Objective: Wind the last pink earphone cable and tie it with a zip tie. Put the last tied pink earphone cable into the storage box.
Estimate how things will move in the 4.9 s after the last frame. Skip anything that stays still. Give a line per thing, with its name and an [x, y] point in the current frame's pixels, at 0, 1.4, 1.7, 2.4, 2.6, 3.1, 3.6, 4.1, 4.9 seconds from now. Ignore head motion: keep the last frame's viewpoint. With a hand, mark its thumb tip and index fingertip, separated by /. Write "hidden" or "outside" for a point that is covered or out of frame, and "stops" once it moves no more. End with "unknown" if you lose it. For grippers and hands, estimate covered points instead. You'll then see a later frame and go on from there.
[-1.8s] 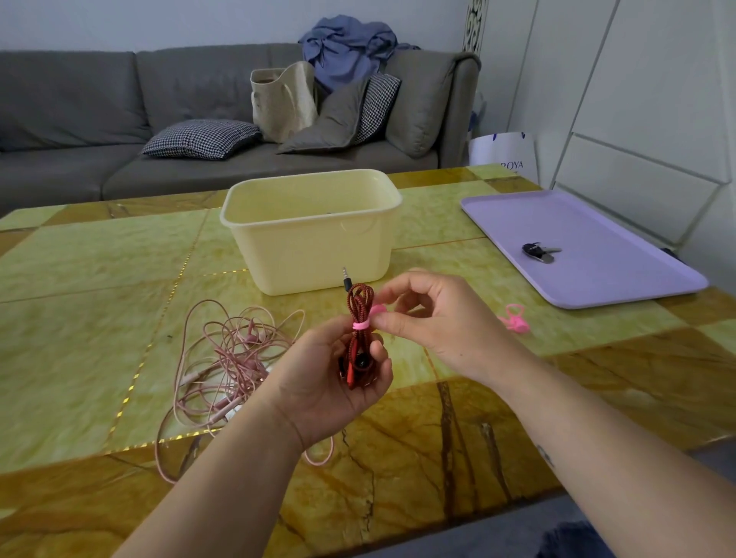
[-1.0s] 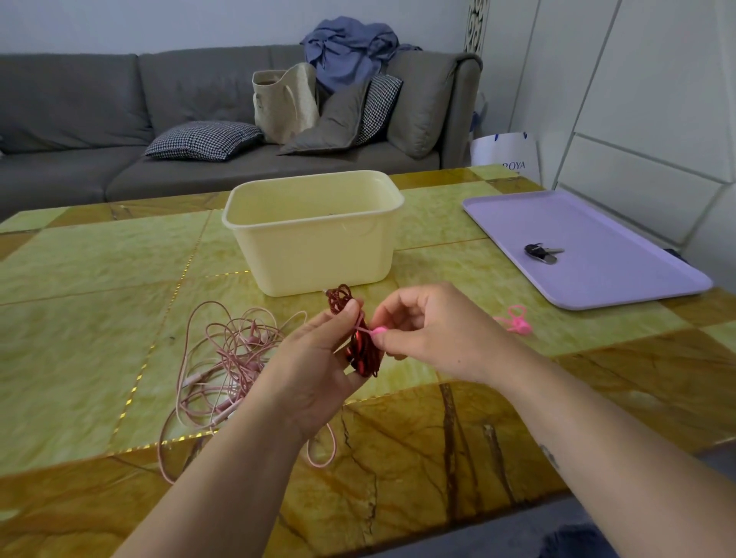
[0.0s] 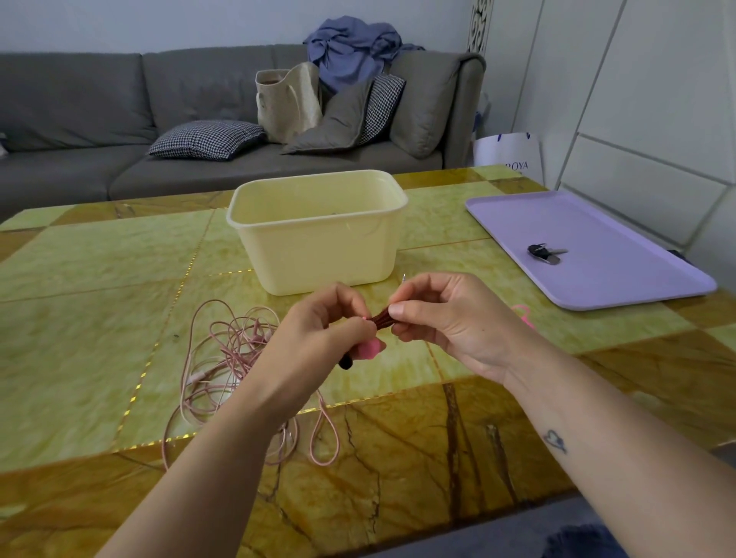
red earphone bundle with pink tie: [370, 330] [331, 194] hidden hidden hidden hidden hidden hidden hidden
pale pink earphone cable: [241, 357] [250, 376] [250, 386] [265, 391] [276, 375] [304, 353] [343, 264] [325, 235] [351, 289]
dark pink earphone cable: [221, 366] [224, 399] [231, 391] [203, 418] [225, 405] [261, 387] [300, 377] [296, 360] [296, 360]
left hand: [377, 326]/[368, 323] [252, 346]/[264, 318] [235, 389]/[260, 363] [291, 317]/[299, 296] [296, 296]/[300, 261] [298, 271]/[299, 231] [306, 314]/[312, 299] [208, 254]/[154, 211] [248, 253]/[202, 216]
right hand: [386, 314]/[390, 305] [341, 183]/[349, 188] [341, 194]/[341, 197] [271, 395]/[279, 385] [277, 385]/[281, 363] [310, 335]/[313, 340] [393, 248]/[381, 245] [451, 233]/[421, 270] [411, 230]/[391, 267]

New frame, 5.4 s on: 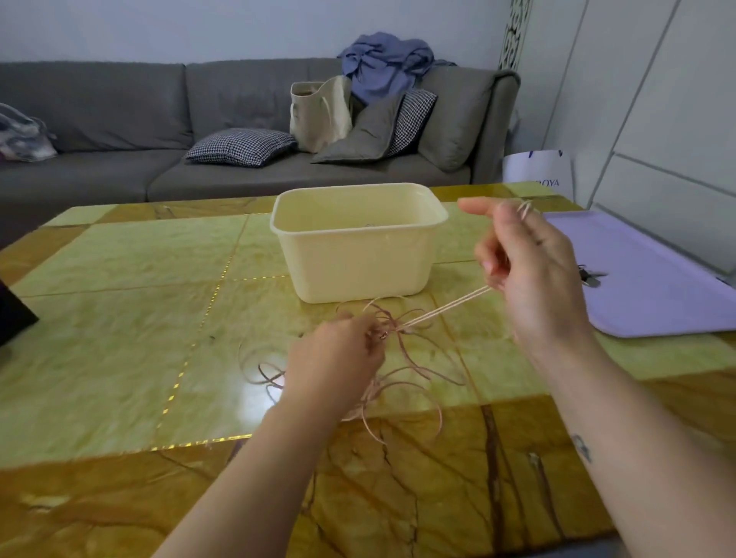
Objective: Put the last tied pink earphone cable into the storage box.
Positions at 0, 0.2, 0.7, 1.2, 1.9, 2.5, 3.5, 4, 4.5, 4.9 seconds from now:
pale pink earphone cable: [431, 314] [388, 328] [383, 330] [396, 340] [402, 337] [404, 333] [427, 321] [426, 322] [441, 294] [431, 283]
dark pink earphone cable: [389, 374] [386, 380] [373, 387] [387, 397] [388, 398] [388, 405] [387, 403] [389, 402] [391, 400] [373, 388]
left hand: [384, 330]/[382, 326] [387, 336]/[382, 340] [364, 312]/[353, 354] [387, 335]/[375, 363] [388, 336]/[390, 368] [382, 316]/[388, 348] [388, 319]/[374, 334] [395, 334]/[397, 346] [391, 336]/[391, 352] [322, 326]/[317, 345]
right hand: [503, 199]/[462, 203] [419, 287]/[414, 264] [415, 291]/[398, 313] [403, 303]/[426, 335] [389, 328]/[387, 337] [416, 288]/[391, 311] [457, 273]/[381, 301] [458, 268]/[378, 313] [493, 244]/[427, 292] [482, 242]/[462, 254]

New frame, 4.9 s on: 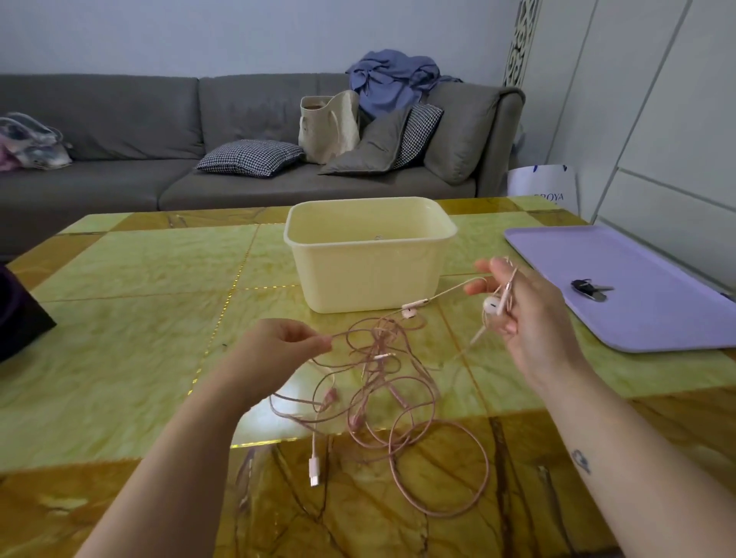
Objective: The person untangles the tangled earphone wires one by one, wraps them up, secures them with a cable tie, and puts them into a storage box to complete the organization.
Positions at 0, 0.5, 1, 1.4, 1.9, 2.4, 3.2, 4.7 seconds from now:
pale pink earphone cable: [443, 296] [443, 364] [416, 345] [390, 333] [415, 260] [429, 360] [376, 325] [490, 382]
dark pink earphone cable: [385, 397] [371, 390] [356, 385] [349, 381] [374, 395] stops
left hand: [336, 336]/[331, 355] [270, 322]/[270, 331] [266, 308]/[265, 314] [259, 310]/[260, 314] [364, 318]/[353, 276] [369, 301]/[366, 318] [356, 284]/[357, 295] [462, 385]/[445, 341]
right hand: [493, 257]/[473, 268] [477, 310]/[462, 300] [436, 347]/[433, 290] [385, 317]/[388, 332] [402, 232]/[402, 252] [388, 327]/[393, 255] [394, 326]/[400, 268] [499, 327]/[512, 318]

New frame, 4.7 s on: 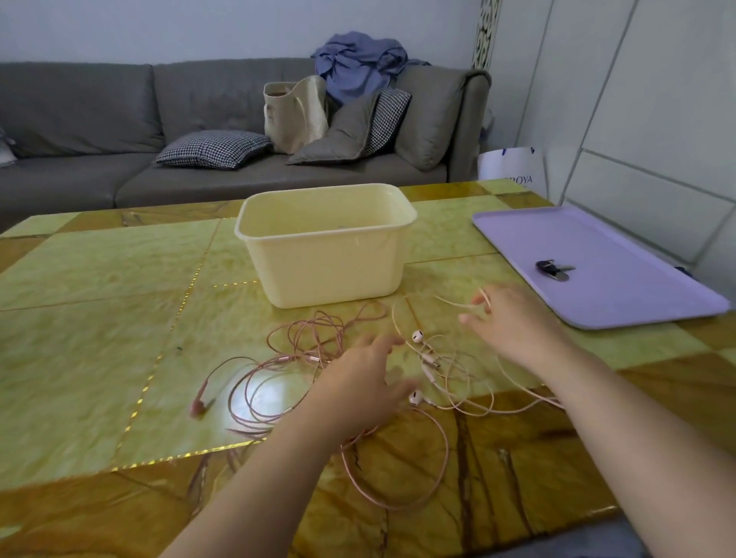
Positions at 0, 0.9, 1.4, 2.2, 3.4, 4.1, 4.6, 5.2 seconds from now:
pale pink earphone cable: [454, 368] [408, 353] [386, 287] [364, 311] [363, 340] [303, 313] [369, 340] [301, 296]
left hand: [423, 374]/[407, 330] [319, 320]/[335, 307] [328, 286]/[339, 311] [319, 260]/[341, 275] [370, 288]/[403, 309] [274, 254]/[297, 230] [368, 292]/[404, 317] [274, 250]/[304, 231]
right hand: [461, 313]/[475, 303] [390, 323]/[388, 333] [478, 221]/[467, 225] [431, 249]/[418, 255] [381, 242]/[375, 279] [320, 336]/[351, 362] [356, 286]/[370, 314] [332, 337]/[331, 354]

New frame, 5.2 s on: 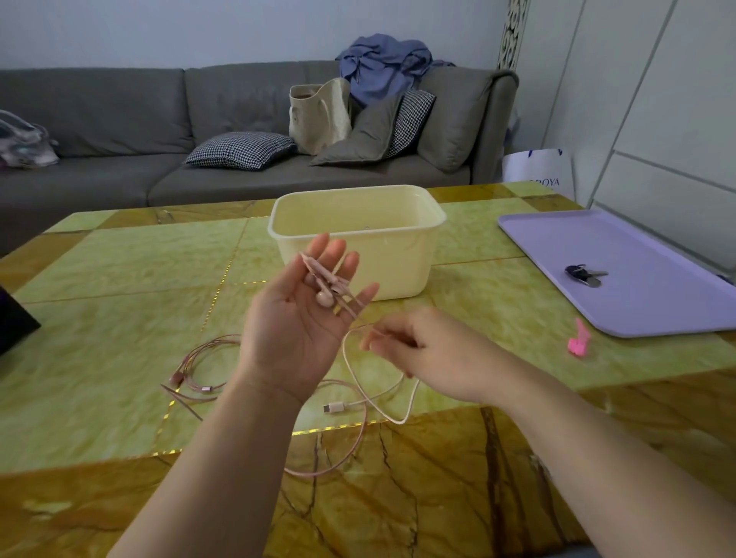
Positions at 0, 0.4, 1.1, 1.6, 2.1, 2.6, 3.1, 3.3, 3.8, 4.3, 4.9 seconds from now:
pale pink earphone cable: [337, 295] [387, 333] [349, 322] [317, 301] [400, 344] [354, 287] [383, 344] [392, 350] [347, 303] [387, 351] [391, 367]
left hand: [312, 248]/[341, 231] [383, 290]/[425, 317] [343, 263]/[356, 270] [288, 254]/[318, 240] [408, 303]/[434, 333] [335, 249]/[375, 237] [382, 303]/[418, 330] [393, 301]/[435, 332] [328, 264]/[366, 258] [395, 297]/[427, 350] [410, 339]/[440, 382]
right hand: [366, 335]/[363, 352] [395, 325]/[384, 337] [411, 320]/[391, 317] [379, 351]/[374, 366] [433, 248]/[425, 275] [372, 318]/[362, 346] [402, 288]/[401, 318] [410, 269]/[412, 299] [367, 344]/[357, 357] [385, 331]/[411, 340] [393, 336]/[393, 349]

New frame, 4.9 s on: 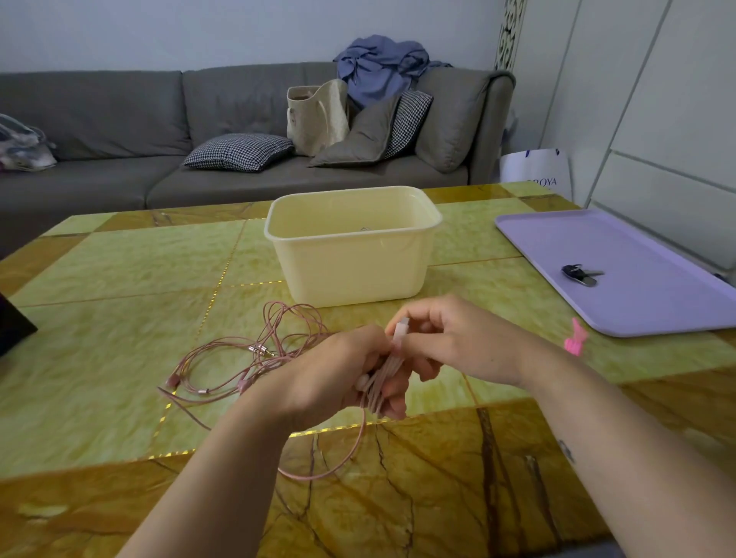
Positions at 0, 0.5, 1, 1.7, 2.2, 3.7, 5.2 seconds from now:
pale pink earphone cable: [385, 368] [398, 352] [404, 345] [414, 334] [419, 352] [439, 354] [444, 355]
pink zip tie: [575, 341] [575, 341] [575, 341] [575, 341] [575, 341] [476, 360] [476, 358]
left hand: [403, 340]/[435, 383] [388, 321]/[402, 329] [390, 331]/[403, 309] [429, 347]/[427, 339] [433, 354]/[409, 348] [444, 352]/[460, 368] [450, 361]/[464, 380]
right hand: [388, 338]/[388, 351] [389, 315]/[380, 317] [406, 311]/[400, 315] [407, 318]/[401, 322] [420, 341]/[417, 349] [461, 359]/[461, 350] [454, 360]/[449, 368]

